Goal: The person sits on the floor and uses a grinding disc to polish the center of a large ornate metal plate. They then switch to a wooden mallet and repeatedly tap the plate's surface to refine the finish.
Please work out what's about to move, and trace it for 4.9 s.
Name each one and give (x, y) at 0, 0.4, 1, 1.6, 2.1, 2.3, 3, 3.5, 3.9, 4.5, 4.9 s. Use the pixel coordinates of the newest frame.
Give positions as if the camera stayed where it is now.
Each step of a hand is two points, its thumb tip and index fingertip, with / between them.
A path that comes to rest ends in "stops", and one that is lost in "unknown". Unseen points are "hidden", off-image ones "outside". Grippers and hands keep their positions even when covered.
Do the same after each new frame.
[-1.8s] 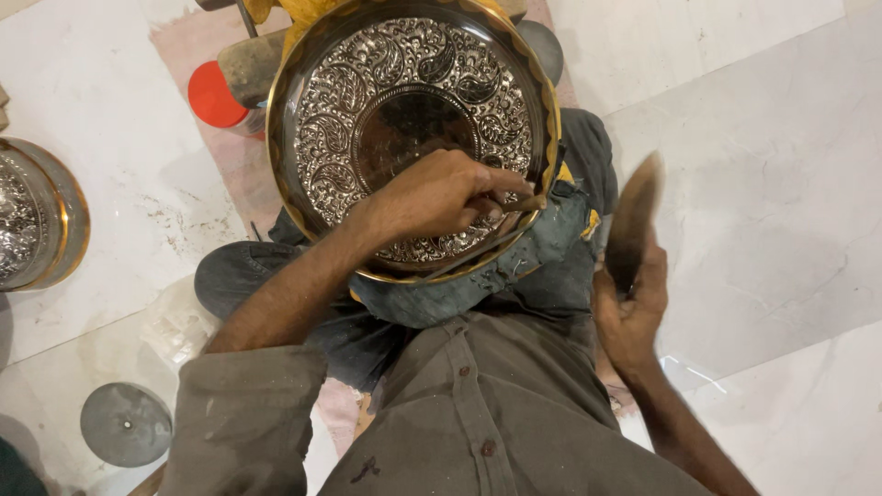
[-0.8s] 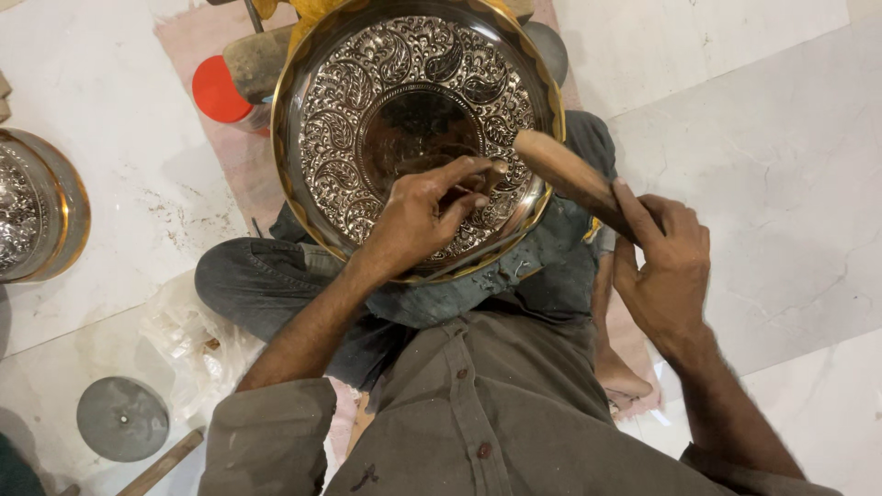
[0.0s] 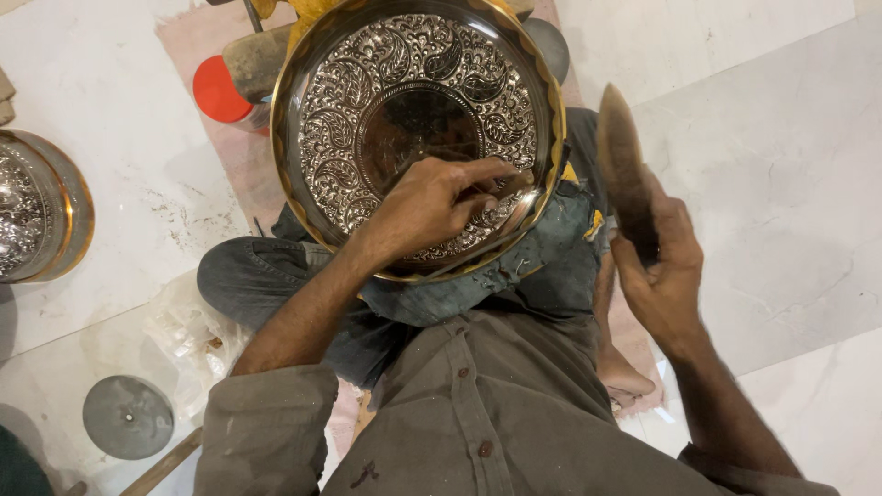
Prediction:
wooden stick mallet: (628, 182) (595, 161) (610, 178) (615, 189) (610, 189) (644, 207) (608, 227) (613, 189) (580, 138) (587, 143) (579, 143)
small metal punch: (514, 183) (496, 174) (492, 176) (491, 173) (511, 187) (519, 198) (509, 174) (478, 178) stops
left hand: (493, 204)/(515, 173) (485, 199)/(495, 161) (477, 200)/(489, 160) (480, 201)/(486, 157) (487, 206)/(511, 180) (485, 212)/(525, 191) (489, 205)/(516, 168) (476, 205)/(479, 160) (471, 204)/(480, 160) (474, 204)/(476, 165) (475, 205)/(473, 157)
right hand: (623, 234)/(642, 171) (636, 209)/(625, 145) (642, 214)/(606, 153) (646, 226)/(615, 168) (630, 238)/(627, 181) (630, 255)/(646, 203) (616, 266)/(626, 208) (640, 224)/(616, 169) (619, 187)/(594, 132) (636, 186)/(612, 120) (618, 175)/(583, 119)

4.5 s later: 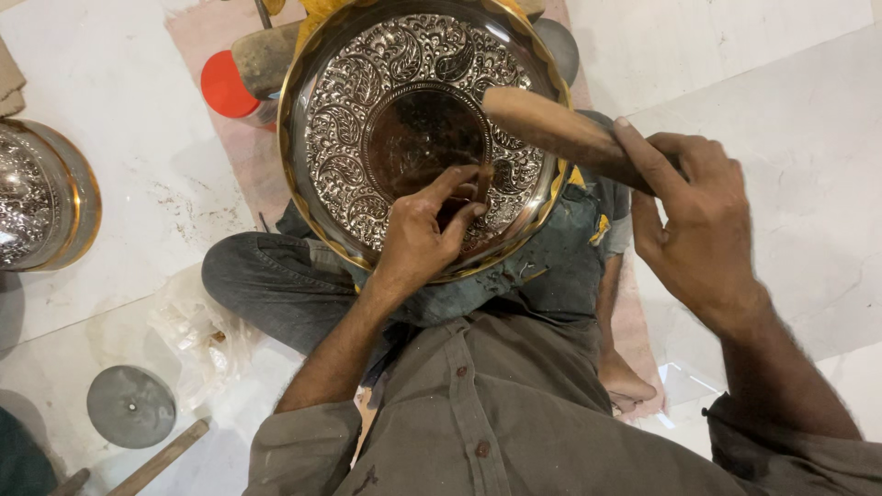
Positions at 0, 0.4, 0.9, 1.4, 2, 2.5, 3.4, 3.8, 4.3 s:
wooden stick mallet: (595, 147) (587, 147) (616, 163) (597, 139) (591, 81) (624, 133) (628, 194) (602, 193) (614, 189)
small metal punch: (484, 180) (483, 180) (483, 179) (342, 133) (371, 173) (455, 159) (519, 181) (515, 179) (520, 173)
left hand: (479, 206)/(482, 166) (480, 206)/(479, 158) (480, 206)/(481, 166) (364, 158)/(334, 113) (391, 191)/(358, 156) (459, 193)/(458, 145) (471, 193)/(530, 174) (491, 192)/(530, 163) (496, 195)/(528, 159)
right hand: (643, 192)/(621, 125) (625, 180)/(591, 123) (642, 177)/(599, 136) (565, 199)/(579, 176) (566, 155)/(578, 124) (602, 200)/(616, 158) (621, 232)/(654, 176) (623, 235)/(622, 183) (623, 233)/(634, 175)

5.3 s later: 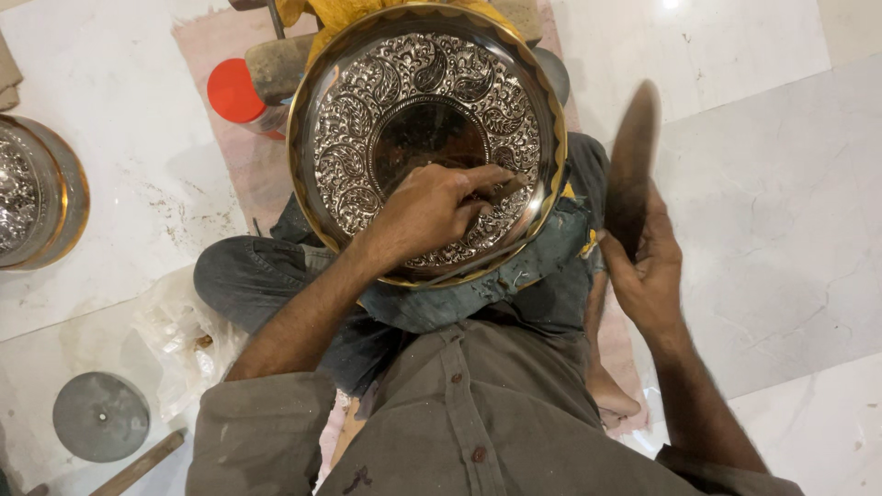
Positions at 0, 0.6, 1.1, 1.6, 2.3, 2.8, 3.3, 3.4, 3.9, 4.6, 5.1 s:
wooden stick mallet: (628, 179) (602, 184) (595, 156) (599, 142) (579, 138) (559, 153) (571, 158) (556, 140) (571, 161) (568, 181) (584, 153)
small metal punch: (506, 187) (498, 186) (489, 185) (485, 185) (476, 188) (469, 191) (459, 196) (461, 189) (463, 197) (501, 180) (501, 181)
left hand: (488, 207)/(511, 176) (480, 210)/(505, 175) (476, 209)/(493, 169) (473, 213)/(487, 172) (462, 214)/(471, 173) (459, 218)/(463, 181) (463, 217)/(455, 179) (462, 220)/(453, 180) (464, 224)/(451, 186) (487, 203)/(500, 163) (486, 206)/(505, 167)
right hand: (603, 235)/(637, 174) (618, 224)/(618, 163) (609, 208)/(620, 139) (608, 197)/(614, 127) (600, 190)/(594, 120) (600, 185)/(568, 144) (591, 175)/(545, 139) (593, 171)/(551, 120) (596, 182)/(549, 142) (595, 214)/(578, 166) (613, 206)/(609, 141)

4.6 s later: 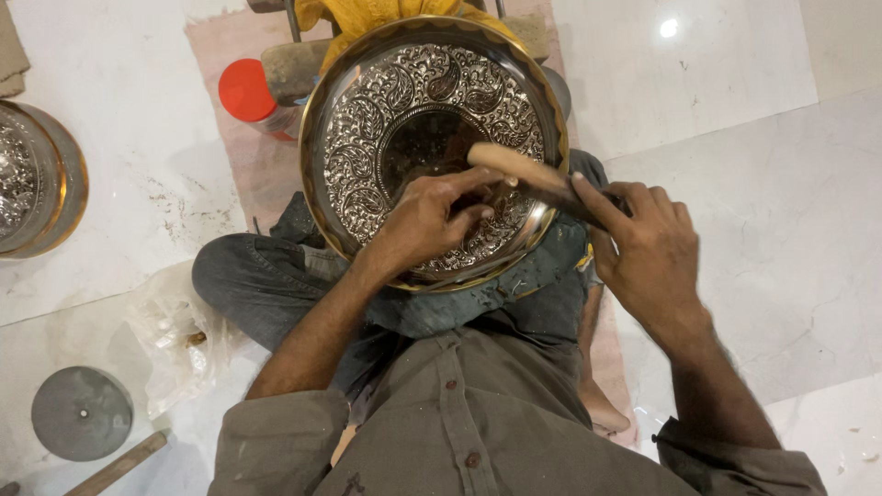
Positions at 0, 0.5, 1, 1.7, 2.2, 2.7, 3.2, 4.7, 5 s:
wooden stick mallet: (568, 194) (586, 168) (561, 155) (592, 178) (588, 167) (586, 180) (579, 156) (579, 168) (576, 179)
small metal punch: (503, 190) (503, 191) (477, 184) (487, 193) (493, 193) (488, 193) (494, 189) (459, 202) (485, 193)
left hand: (489, 212)/(503, 174) (487, 214)/(508, 178) (475, 209)/(474, 168) (484, 209)/(491, 170) (480, 216)/(492, 175) (478, 215)/(488, 175) (478, 212)/(496, 171) (466, 216)/(457, 182) (476, 216)/(483, 176)
right hand: (593, 228)/(579, 181) (611, 220)/(610, 157) (599, 190)/(569, 138) (621, 199)/(579, 158) (622, 220)/(618, 152) (623, 220)/(588, 159) (611, 212)/(608, 144) (594, 189)/(557, 152) (603, 198)/(572, 158)

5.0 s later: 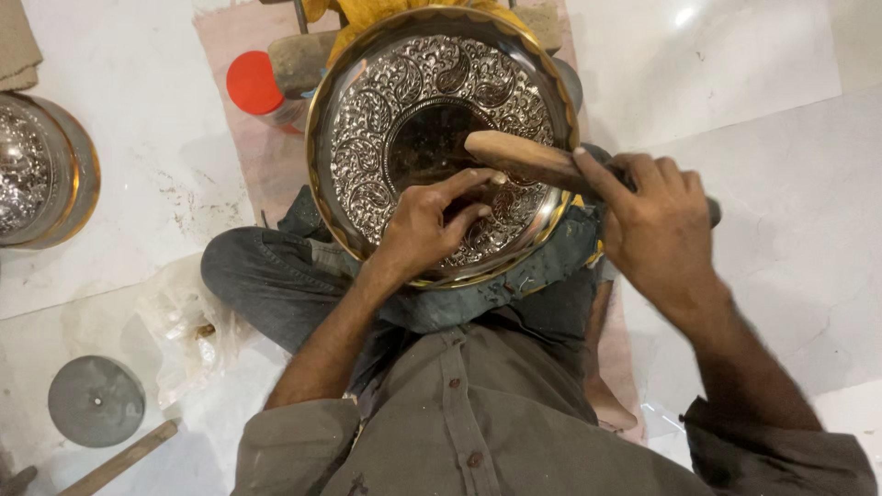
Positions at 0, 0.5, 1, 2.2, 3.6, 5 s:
wooden stick mallet: (587, 174) (581, 147) (586, 164) (590, 162) (571, 147) (590, 180)
right hand: (615, 194)/(583, 152) (615, 202)/(607, 134) (603, 182)/(568, 146) (618, 215)/(617, 146) (606, 193)/(592, 126) (608, 197)/(581, 160)

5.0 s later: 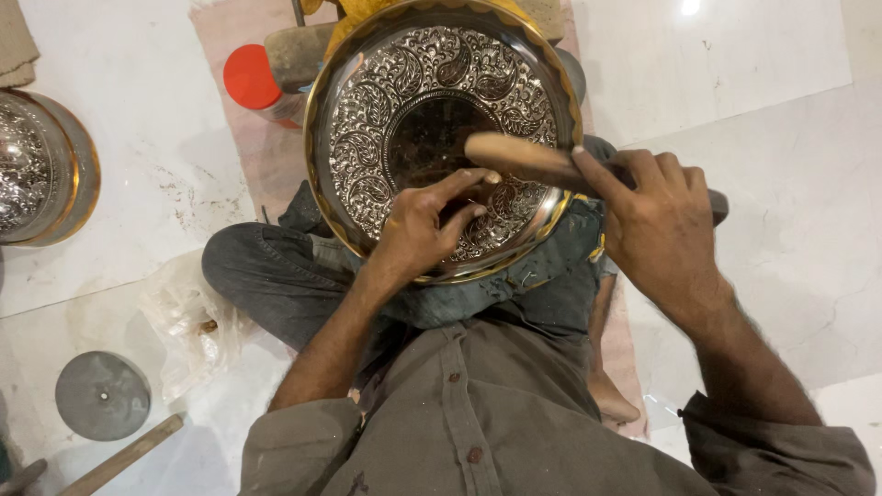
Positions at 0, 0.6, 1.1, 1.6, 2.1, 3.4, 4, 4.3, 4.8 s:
wooden stick mallet: (593, 174) (567, 148) (570, 148) (589, 152) (601, 167) (593, 175) (591, 157) (551, 141) (554, 151)
small metal punch: (488, 187) (487, 185) (461, 190) (464, 195) (474, 195) (476, 192) (472, 190) (462, 193) (452, 200)
left hand: (479, 209)/(489, 168) (475, 210)/(485, 169) (471, 212)/(460, 179) (471, 215)/(460, 181) (472, 214)/(469, 180) (473, 214)/(478, 173) (464, 216)/(467, 177) (467, 212)/(458, 177) (463, 219)/(448, 199)
right hand: (611, 191)/(584, 154) (608, 194)/(586, 129) (588, 176)/(554, 134) (633, 187)/(592, 132) (612, 182)/(576, 146) (618, 192)/(582, 156) (597, 176)/(565, 136) (585, 170)/(555, 119) (581, 168)/(534, 134)

